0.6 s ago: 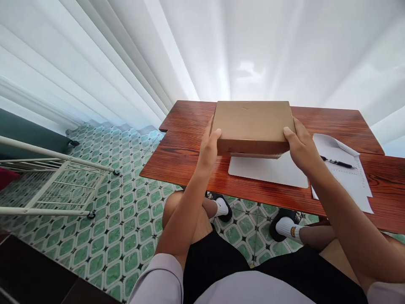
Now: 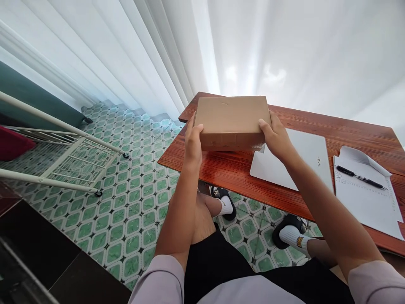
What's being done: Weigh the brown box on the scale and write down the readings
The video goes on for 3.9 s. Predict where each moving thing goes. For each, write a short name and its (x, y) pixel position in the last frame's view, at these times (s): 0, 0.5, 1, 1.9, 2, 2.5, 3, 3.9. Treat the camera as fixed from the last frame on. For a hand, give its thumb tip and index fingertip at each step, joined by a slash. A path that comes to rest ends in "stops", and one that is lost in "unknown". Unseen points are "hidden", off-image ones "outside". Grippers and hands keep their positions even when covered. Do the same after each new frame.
brown cardboard box: (231, 122) (226, 129) (226, 132) (223, 131) stops
black pen: (361, 178) (361, 178) (361, 178) (361, 178) (361, 178) (361, 178) (361, 178) (393, 174)
right hand: (261, 120)/(260, 109) (249, 128)/(251, 118) (249, 130)/(249, 121) (261, 129)/(261, 122) (275, 132)/(270, 125) (376, 154)/(362, 150) (372, 180)/(369, 173) (389, 177)/(383, 177)

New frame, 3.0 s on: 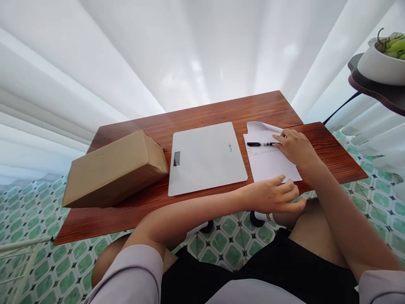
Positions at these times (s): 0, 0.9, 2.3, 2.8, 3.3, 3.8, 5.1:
black pen: (263, 144) (277, 134) (282, 145) (281, 145) (281, 144) (282, 144) (269, 159)
left hand: (289, 199)/(302, 199) (283, 198)/(297, 189) (284, 199)/(297, 190) stops
right hand: (276, 142)/(273, 136) (279, 136)/(279, 136) (257, 148)/(265, 154) (258, 147)/(266, 154) (259, 148)/(266, 154) (259, 148)/(267, 154) (276, 142)/(263, 139)

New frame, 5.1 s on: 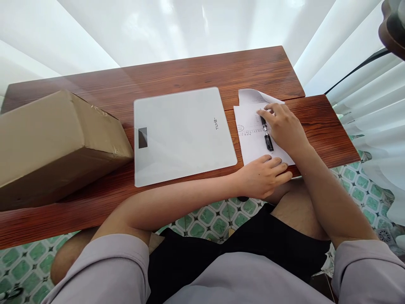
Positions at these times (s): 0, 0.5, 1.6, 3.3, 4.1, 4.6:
brown cardboard box: (58, 148) (58, 148) (58, 148) outside outside outside
left hand: (276, 181)/(287, 175) (280, 183)/(290, 180) (130, 141)/(139, 115) outside outside outside
right hand: (273, 118)/(258, 114) (261, 109)/(258, 121) (236, 110)/(243, 126) (38, 144)/(54, 118) (31, 148)/(47, 124) (34, 145)/(54, 125)

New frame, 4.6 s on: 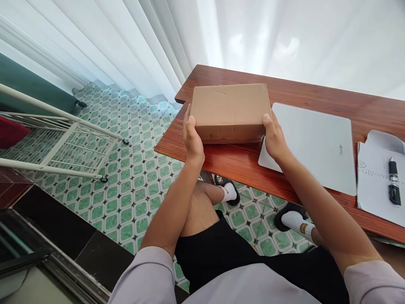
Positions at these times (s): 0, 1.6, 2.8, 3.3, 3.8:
brown cardboard box: (230, 113) (340, 95) (349, 131) stops
left hand: (190, 117)/(195, 110) (269, 89)/(277, 88) (296, 123)/(302, 107) (302, 106)/(304, 89) outside
right hand: (267, 111)/(255, 101) (404, 110)/(375, 91) (402, 149)/(383, 130) outside (334, 180)/(361, 198)

